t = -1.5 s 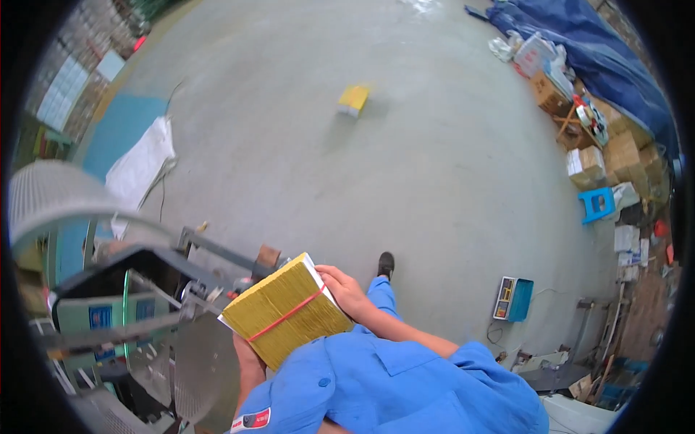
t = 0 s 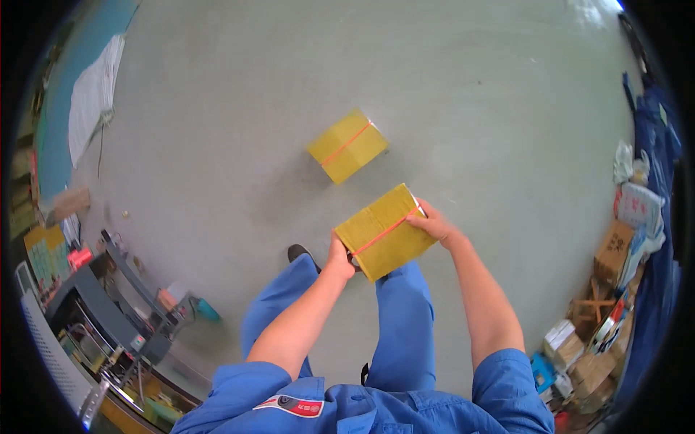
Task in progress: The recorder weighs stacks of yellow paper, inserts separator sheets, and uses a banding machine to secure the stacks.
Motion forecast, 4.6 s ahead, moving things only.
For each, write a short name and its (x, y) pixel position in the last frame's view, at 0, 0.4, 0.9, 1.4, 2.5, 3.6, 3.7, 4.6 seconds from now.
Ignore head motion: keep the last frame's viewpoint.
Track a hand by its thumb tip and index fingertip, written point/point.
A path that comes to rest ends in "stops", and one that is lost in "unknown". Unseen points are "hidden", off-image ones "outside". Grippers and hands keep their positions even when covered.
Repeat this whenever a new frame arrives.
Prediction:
yellow paper bundle with red band: (384, 231) (379, 189) (380, 182) (379, 181) hidden hidden hidden hidden
left hand: (340, 227)/(358, 230) (338, 197)/(353, 200) (335, 184)/(346, 190) (229, 270)/(227, 259) (304, 425)/(308, 419) outside outside outside
right hand: (406, 218)/(409, 200) (396, 177)/(401, 164) (408, 178)/(412, 180) (435, 259)/(439, 254) (177, 369)/(182, 362) (178, 426)/(181, 424) (175, 433)/(178, 432) outside

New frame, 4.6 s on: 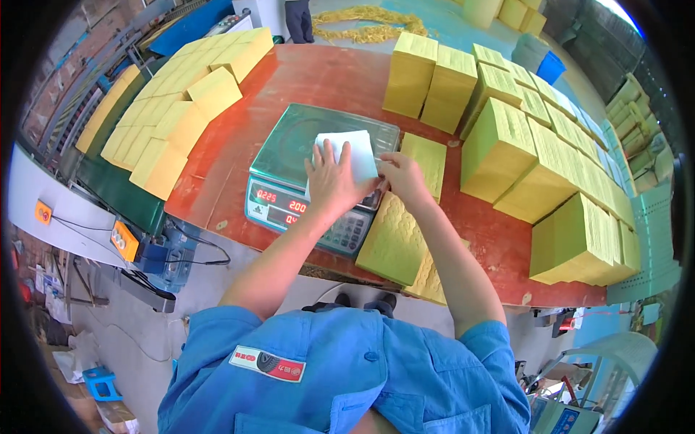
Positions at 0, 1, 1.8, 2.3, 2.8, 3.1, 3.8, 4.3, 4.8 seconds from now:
white separator sheet: hidden (333, 155) (328, 160) (341, 159) (341, 162) (343, 162) (327, 164) (259, 150) (415, 153)
white separator sheet: (347, 161) (337, 149) (356, 161) (347, 153) (348, 154) (351, 154) (354, 158) (353, 156) (487, 225)
left hand: (373, 181)/(342, 142) (335, 144)/(335, 147) (324, 151)/(322, 159) (348, 149)/(341, 148) (351, 149)/(340, 153) (346, 150)/(338, 152) (328, 151)/(327, 150) (244, 137)/(239, 119) (412, 142)/(408, 138)
right hand: (381, 165)/(381, 158) (352, 147)/(345, 151) (374, 160)/(368, 156) (357, 156)/(351, 150) (356, 155)/(350, 150) (360, 156)/(354, 150) (362, 156)/(368, 162) (376, 149)/(385, 161) (492, 244)/(494, 236)

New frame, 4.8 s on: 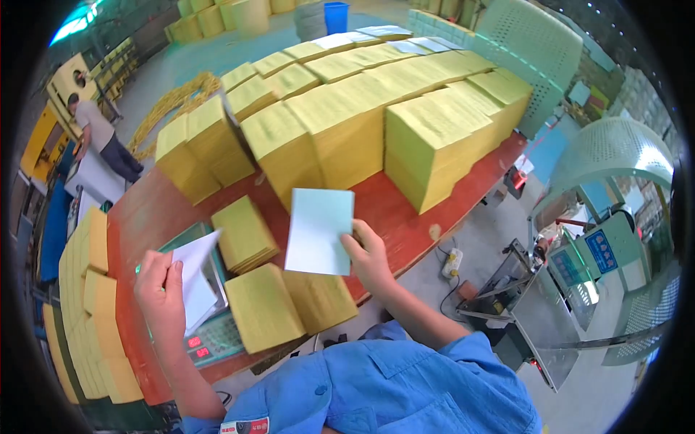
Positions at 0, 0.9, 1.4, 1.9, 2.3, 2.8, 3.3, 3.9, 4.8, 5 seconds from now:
tall yellow paper stack: (426, 154) (426, 154) (426, 154) (426, 154) (430, 167) (469, 197) (448, 234) (541, 332) (531, 337) (535, 336)
white separator sheet: (193, 258) (403, 132) (403, 136) (424, 128) (424, 141) (474, 185) (518, 266) (537, 314) hidden hidden
white separator sheet: (319, 231) (410, 245) (411, 245) (408, 246) (445, 248) (444, 248) (470, 271) (559, 357) (548, 359) (551, 359)
left hand: (176, 262)/(174, 260) (384, 115)/(376, 103) (383, 120)/(376, 106) (413, 96)/(407, 86) (417, 121)/(407, 117) (460, 171)/(460, 154) (441, 189)/(436, 185) (542, 301)/(541, 300) (527, 303)/(526, 308) (533, 304)/(529, 308)
right hand: (341, 239)/(338, 230) (428, 243)/(420, 240) (427, 241)/(418, 237) (427, 244)/(421, 244) (455, 241)/(444, 234) (452, 249)/(439, 239) (483, 279)/(477, 267) (564, 360)/(562, 351) (550, 358)/(553, 348) (556, 353)/(553, 348)

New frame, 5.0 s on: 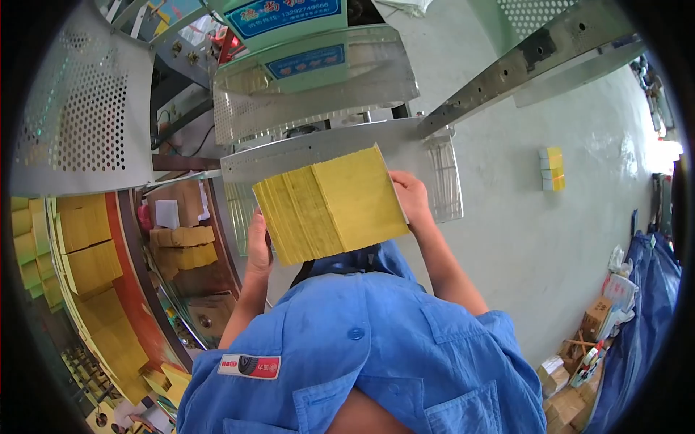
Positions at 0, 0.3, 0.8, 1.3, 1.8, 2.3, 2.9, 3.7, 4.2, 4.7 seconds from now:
tall yellow paper stack: (330, 204) (330, 205) (328, 207) (329, 208) (353, 157) (383, 142) (355, 180) (362, 175) (367, 175) (358, 121)
white separator sheet: (395, 193) (399, 199) (406, 210) hidden hidden hidden hidden hidden hidden hidden
left hand: (253, 216)/(273, 205) (258, 217)/(274, 205) (255, 218)/(273, 207) (259, 212)/(277, 204) (296, 190)/(298, 178) (332, 172)/(325, 156) (272, 181)/(295, 173) (291, 170)/(308, 176) (298, 175)/(313, 165) (294, 121)/(313, 113)
right hand: (392, 182)/(385, 174) (397, 176)/(383, 175) (392, 189)/(380, 178) (397, 185)/(383, 181) (415, 156)/(412, 144) (445, 142)/(446, 142) (427, 164)/(421, 165) (426, 163)/(418, 159) (434, 161)/(421, 145) (416, 109)/(403, 96)

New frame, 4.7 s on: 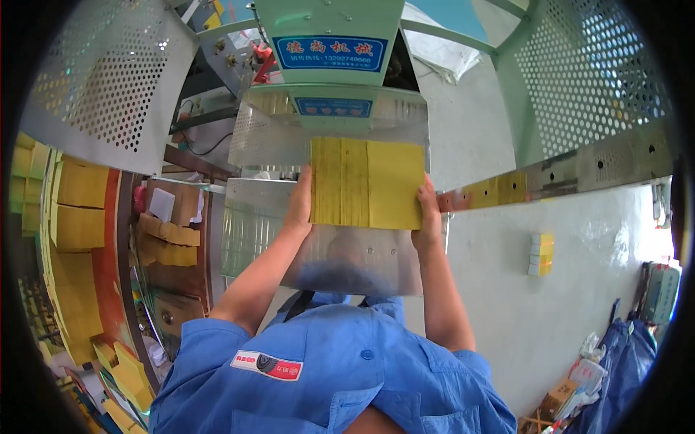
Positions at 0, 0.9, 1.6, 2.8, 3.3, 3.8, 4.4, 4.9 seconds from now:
tall yellow paper stack: (367, 183) (376, 177) (393, 179) (354, 258) (392, 284) (516, 371) (575, 333) (597, 303)
white separator sheet: hidden hidden (415, 171) hidden (391, 252) (488, 353) (553, 328) (575, 313)
left hand: (307, 168)/(327, 163) (320, 163)/(334, 160) (326, 162)/(338, 161) (291, 217)/(307, 215) (303, 228)/(313, 229) (481, 311)/(481, 313) (562, 291)/(559, 296) (572, 277)/(568, 284)
right hand: (423, 188)/(415, 170) (420, 182)/(412, 165) (416, 180)/(408, 166) (396, 239)/(393, 227) (403, 258)/(396, 253) (490, 352)/(488, 343) (556, 327)/(554, 321) (578, 311)/(577, 307)

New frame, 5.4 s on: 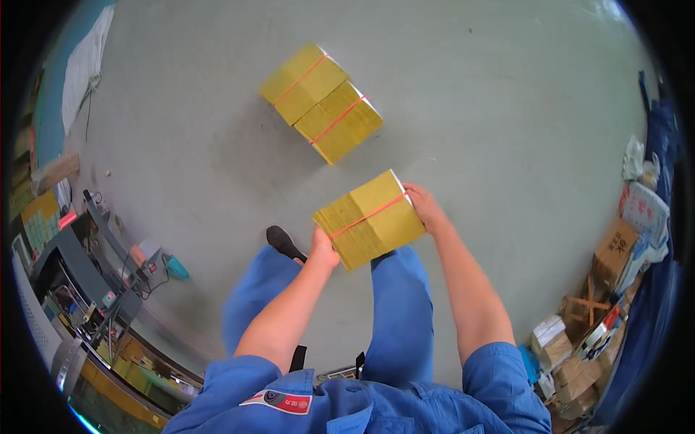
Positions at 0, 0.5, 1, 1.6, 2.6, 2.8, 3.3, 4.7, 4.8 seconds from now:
tall yellow paper stack: (369, 219) (388, 156) (381, 156) (346, 195) hidden hidden hidden hidden hidden
white separator sheet: (403, 192) (405, 146) (403, 145) hidden hidden hidden hidden hidden hidden
left hand: (326, 213)/(343, 210) (339, 172)/(343, 177) (345, 179)/(333, 178) (229, 343)/(234, 347) (290, 402)/(295, 397) (272, 399)/(276, 394) (223, 422)/(225, 420) (172, 425)/(176, 427) (172, 426)/(176, 427)
right hand: (407, 190)/(399, 185) (419, 159)/(424, 150) (409, 163)/(411, 165) (315, 322)/(310, 308) (183, 343)/(185, 338) (160, 337)/(162, 334) (158, 355)/(159, 353) (156, 423)/(158, 423) (160, 424)/(162, 422)

